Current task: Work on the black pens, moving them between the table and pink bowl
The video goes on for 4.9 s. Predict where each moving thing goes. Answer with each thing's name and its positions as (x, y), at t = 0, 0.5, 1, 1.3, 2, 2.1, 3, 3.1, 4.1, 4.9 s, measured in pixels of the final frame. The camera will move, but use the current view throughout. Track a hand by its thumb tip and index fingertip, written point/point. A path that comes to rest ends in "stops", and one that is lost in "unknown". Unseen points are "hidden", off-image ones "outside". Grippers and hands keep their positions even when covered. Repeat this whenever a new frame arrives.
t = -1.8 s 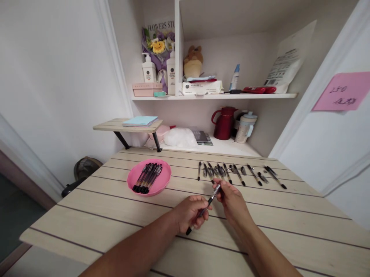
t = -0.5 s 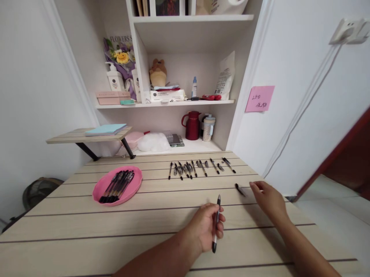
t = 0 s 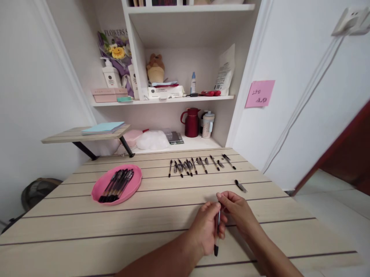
black pen: (217, 228) (217, 226) (217, 227) (217, 228) (218, 226) (217, 226) (217, 225) (218, 224) (237, 192) (241, 197)
left hand: (220, 204)/(221, 209) (220, 203)/(220, 209) (220, 204)/(220, 209) (221, 204)/(221, 209) (220, 205)/(221, 209) (219, 205)/(220, 209) (219, 203)/(220, 206) (219, 202)/(219, 205) (212, 198)/(211, 197) (117, 184)/(114, 188)
right hand: (218, 195)/(221, 205) (221, 192)/(218, 201) (220, 194)/(219, 202) (219, 195)/(219, 204) (224, 189)/(222, 193) (227, 184)/(225, 186) (244, 176)/(243, 178) (246, 177)/(246, 179) (242, 197)/(243, 200) (213, 216)/(217, 224)

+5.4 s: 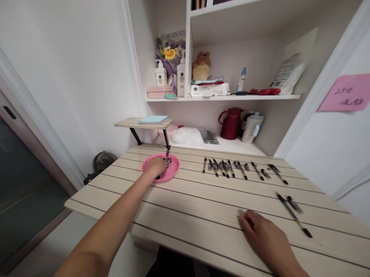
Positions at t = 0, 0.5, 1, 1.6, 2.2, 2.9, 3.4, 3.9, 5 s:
black pen: (167, 156) (226, 199) (232, 201) (233, 201) (231, 204) stops
pen cap: (168, 150) (233, 187) (239, 186) (244, 180) (278, 189) (282, 199) stops
left hand: (170, 167)/(167, 169) (236, 193)/(231, 197) (235, 190)/(239, 199) (236, 192)/(241, 198) (237, 194)/(240, 199) (241, 197)/(240, 201) (236, 190)/(237, 198) (237, 191)/(237, 198) (239, 193)/(240, 200)
right hand: (241, 217)/(248, 227) (233, 175)/(232, 181) (242, 177)/(237, 176) (245, 174)/(241, 171) (278, 192)/(280, 189) (255, 184)/(254, 193) (238, 183)/(237, 191) (242, 183)/(237, 190) (256, 181)/(250, 178)

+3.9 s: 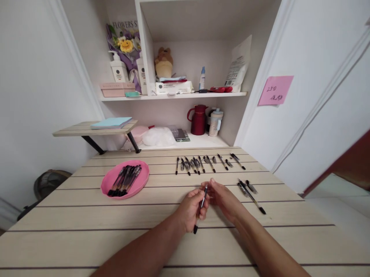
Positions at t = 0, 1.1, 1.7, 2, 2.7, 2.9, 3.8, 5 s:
black pen: (201, 209) (201, 212) (203, 211) (204, 205) (236, 192) (235, 192) (240, 199) (240, 199)
left hand: (206, 192)/(207, 198) (207, 194)/(209, 200) (207, 193)/(209, 197) (202, 188)/(204, 189) (205, 192)/(207, 192) (206, 193)/(207, 192) unknown
right hand: (209, 183)/(206, 191) (220, 178)/(216, 175) (232, 182)/(235, 187) (217, 204)/(221, 210) (243, 202)/(245, 207) (241, 201)/(246, 205) (208, 224)/(210, 233) (199, 177)/(200, 186)

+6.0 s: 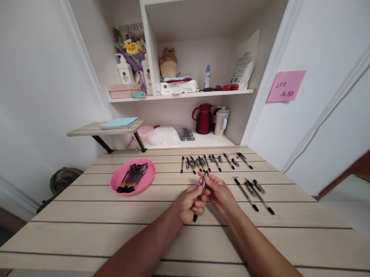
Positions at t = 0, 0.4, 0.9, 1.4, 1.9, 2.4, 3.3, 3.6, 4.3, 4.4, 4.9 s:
black pen: (201, 198) (201, 199) (201, 199) (202, 203) (205, 203) (205, 208) stops
pen cap: (205, 179) (205, 181) (205, 181) (206, 186) (211, 180) (235, 169) (234, 181) (234, 186) stops
left hand: (203, 187)/(208, 194) (204, 188)/(206, 194) (204, 189)/(211, 194) (207, 191)/(208, 197) (206, 192)/(214, 198) (208, 193)/(213, 200) stops
right hand: (206, 177)/(201, 175) (203, 177)/(203, 183) (208, 178)/(204, 176) (207, 176)/(203, 178) (215, 174)/(209, 173) (231, 172)/(228, 170) (219, 179)/(220, 190) (212, 184)/(210, 191) stops

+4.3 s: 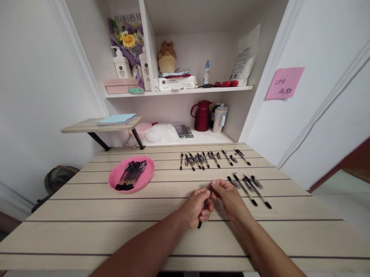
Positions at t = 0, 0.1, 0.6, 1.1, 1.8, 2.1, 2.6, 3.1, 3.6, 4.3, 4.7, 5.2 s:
black pen: (205, 206) (205, 206) (206, 206) (207, 206) (205, 209) (204, 209) (205, 208) (220, 195) (229, 189) (229, 190) (230, 194) (230, 194)
left hand: (211, 190)/(214, 198) (211, 191)/(214, 198) (211, 191)/(213, 198) (213, 193)/(216, 200) (211, 191)/(214, 190) (209, 192)/(211, 187) (210, 191)/(213, 186) (218, 180)/(217, 175) (221, 178)/(218, 176) (221, 178)/(222, 175) (226, 176)/(236, 169) (226, 175)/(233, 172)
right hand: (212, 181)/(210, 189) (214, 181)/(210, 187) (213, 182)/(212, 188) (222, 176)/(218, 176) (216, 179)/(211, 179) (222, 171)/(219, 172) (229, 182)/(230, 184) (224, 200)/(226, 205) (236, 196)/(235, 198) (244, 198)/(243, 204) (237, 183)/(239, 184) (236, 187)/(242, 191)

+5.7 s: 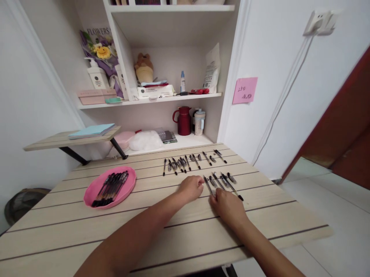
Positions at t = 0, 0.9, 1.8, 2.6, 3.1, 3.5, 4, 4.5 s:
black pen: hidden hidden (177, 193) (183, 205) (181, 208) (180, 207) (177, 205) (176, 202)
pen cap: hidden hidden (181, 177) (191, 179) (194, 173) (199, 181) (199, 183) (199, 184)
left hand: (203, 188)/(206, 186) (114, 189)/(109, 191) (182, 192)/(175, 192) (186, 195)/(191, 199) (183, 196)/(187, 196) (183, 196)/(186, 195) (180, 191)/(180, 191) (179, 188)/(179, 191)
right hand: (215, 196)/(217, 199) (200, 209)/(204, 214) (187, 170)/(185, 176) (190, 171)/(189, 172) (194, 171)/(193, 172) (198, 183)/(201, 180) (179, 178)/(182, 187) (199, 185)/(200, 185)

